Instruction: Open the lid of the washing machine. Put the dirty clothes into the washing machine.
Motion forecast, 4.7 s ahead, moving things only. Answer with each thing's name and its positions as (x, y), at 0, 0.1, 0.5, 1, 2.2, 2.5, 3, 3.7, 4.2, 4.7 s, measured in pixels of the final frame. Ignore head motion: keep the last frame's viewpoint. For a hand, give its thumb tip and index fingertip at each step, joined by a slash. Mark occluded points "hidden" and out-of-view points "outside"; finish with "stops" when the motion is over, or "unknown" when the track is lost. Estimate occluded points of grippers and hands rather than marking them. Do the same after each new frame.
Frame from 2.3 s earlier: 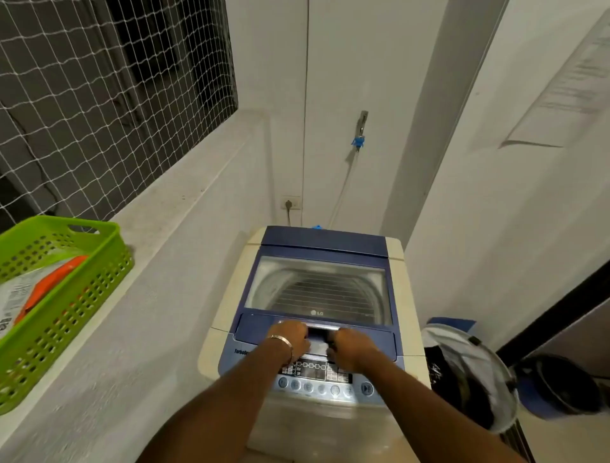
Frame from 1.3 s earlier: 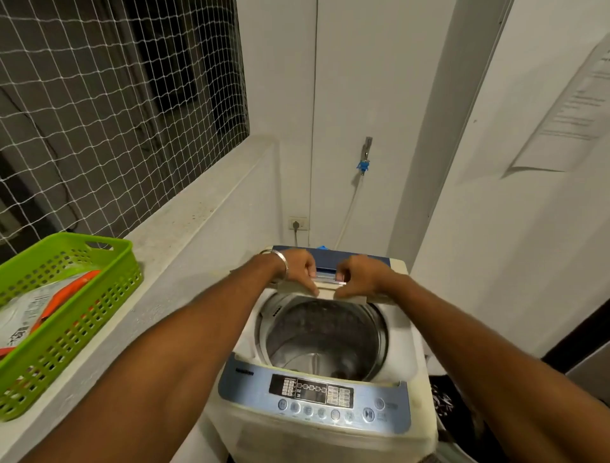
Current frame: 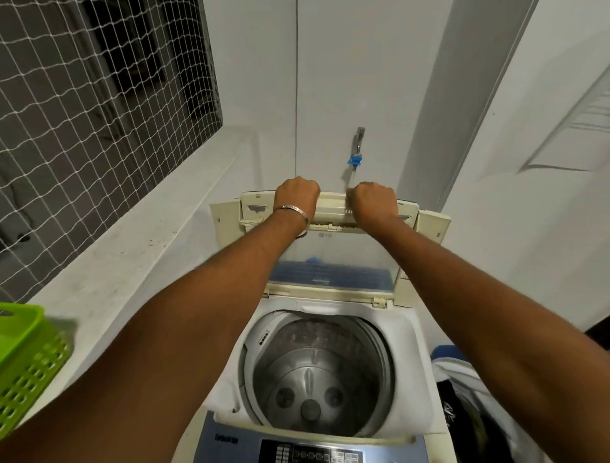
washing machine lid: (329, 250) (328, 249) (329, 248) (330, 248) (315, 245) stops
left hand: (300, 199)/(308, 196) (301, 197)/(308, 193) (307, 206)/(312, 187) (310, 225)/(313, 186) (340, 303)/(339, 273) (389, 349)/(381, 319) (487, 375)/(476, 343) (498, 362)/(483, 343) (482, 394)/(467, 380) (456, 412)/(431, 388)
right hand: (356, 208)/(355, 201) (354, 207)/(355, 199) (353, 213)/(351, 196) (355, 228)/(350, 189) (392, 307)/(392, 270) (441, 362)/(439, 318) (532, 389)/(528, 352) (528, 371)/(520, 345) (507, 396)/(496, 375) (474, 428)/(466, 397)

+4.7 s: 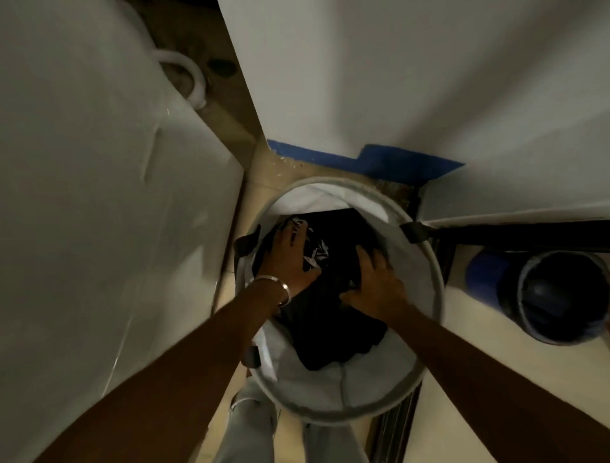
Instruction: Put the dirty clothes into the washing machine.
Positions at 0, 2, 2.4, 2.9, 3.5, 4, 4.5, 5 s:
bundle of black and olive clothes: (326, 284) (333, 297) (337, 299) (354, 309) hidden hidden hidden hidden
left hand: (320, 269)/(300, 222) (300, 256)/(301, 267) (292, 255)/(297, 266) (240, 308)/(285, 294) unknown
right hand: (340, 294)/(361, 245) (354, 269)/(352, 271) (368, 274)/(357, 278) (441, 297)/(405, 291) unknown

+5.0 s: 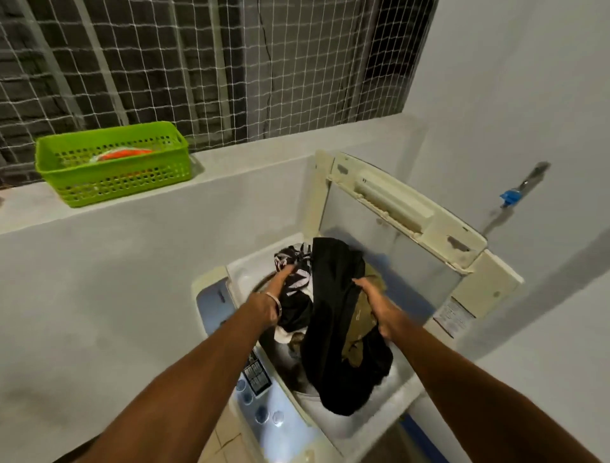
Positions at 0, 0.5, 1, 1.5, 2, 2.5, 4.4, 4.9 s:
bundle of black and olive clothes: (332, 315) (314, 341) (309, 349) stops
left hand: (299, 266)/(306, 276) (298, 294)/(296, 307) (384, 331)/(378, 344) outside outside outside unknown
right hand: (350, 280)/(342, 292) (339, 307)/(345, 311) (390, 352)/(386, 357) outside outside outside outside outside

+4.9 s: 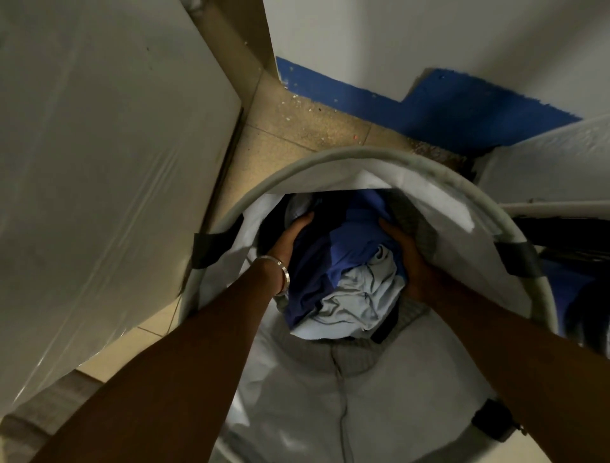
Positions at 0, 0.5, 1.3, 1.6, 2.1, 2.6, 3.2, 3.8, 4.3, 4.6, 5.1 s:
bundle of blue and grey clothes: (343, 267) (340, 283) (417, 392) hidden hidden hidden hidden hidden hidden hidden hidden
left hand: (304, 211)/(317, 226) (286, 222)/(314, 233) unknown

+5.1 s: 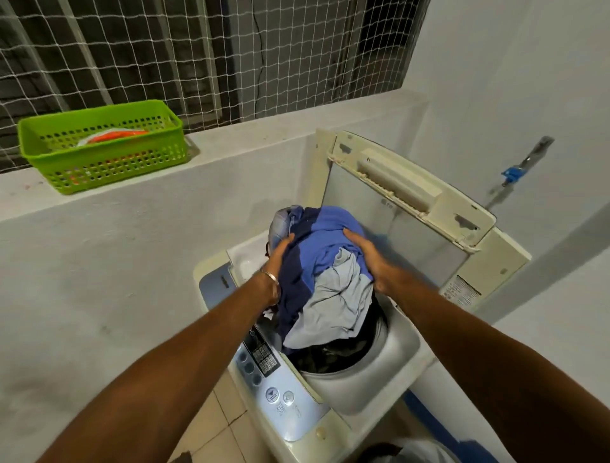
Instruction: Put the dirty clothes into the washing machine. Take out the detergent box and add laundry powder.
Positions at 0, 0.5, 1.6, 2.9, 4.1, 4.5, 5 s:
bundle of blue and grey clothes: (322, 282) (312, 328) stops
white detergent drawer: (344, 266) (344, 266) (344, 266) (350, 277) (351, 280) stops
left hand: (294, 238)/(296, 242) (305, 277)/(292, 286) (324, 228)/(324, 234) (346, 264)/(349, 269) (342, 265)/(344, 277) (341, 263)/(339, 273) (342, 261)/(336, 273)
right hand: (344, 234)/(330, 242) (335, 274)/(341, 280) (335, 232)/(338, 243) (354, 279)/(354, 278) (356, 279)/(351, 284) stops

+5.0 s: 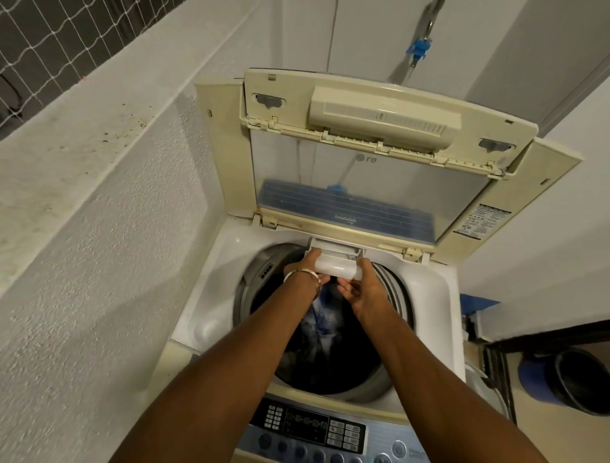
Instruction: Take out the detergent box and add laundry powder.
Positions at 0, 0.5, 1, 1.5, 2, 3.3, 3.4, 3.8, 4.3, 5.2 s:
white detergent drawer: (336, 262) (337, 266) (335, 270) (326, 272) (262, 249) (24, 176) (18, 177) (2, 178) outside outside
left hand: (324, 247)/(318, 260) (328, 255)/(321, 266) (319, 269)/(318, 276) (300, 275)/(303, 287) (217, 261)/(230, 270) (16, 215)/(1, 209) (18, 215)/outside (15, 214)/outside outside outside
right hand: (353, 258)/(349, 269) (357, 262)/(352, 273) (354, 274)/(349, 281) (354, 272)/(346, 277) (297, 229)/(290, 237) (76, 128)/(97, 152) (72, 121)/(87, 148) (59, 123)/(75, 155) outside outside

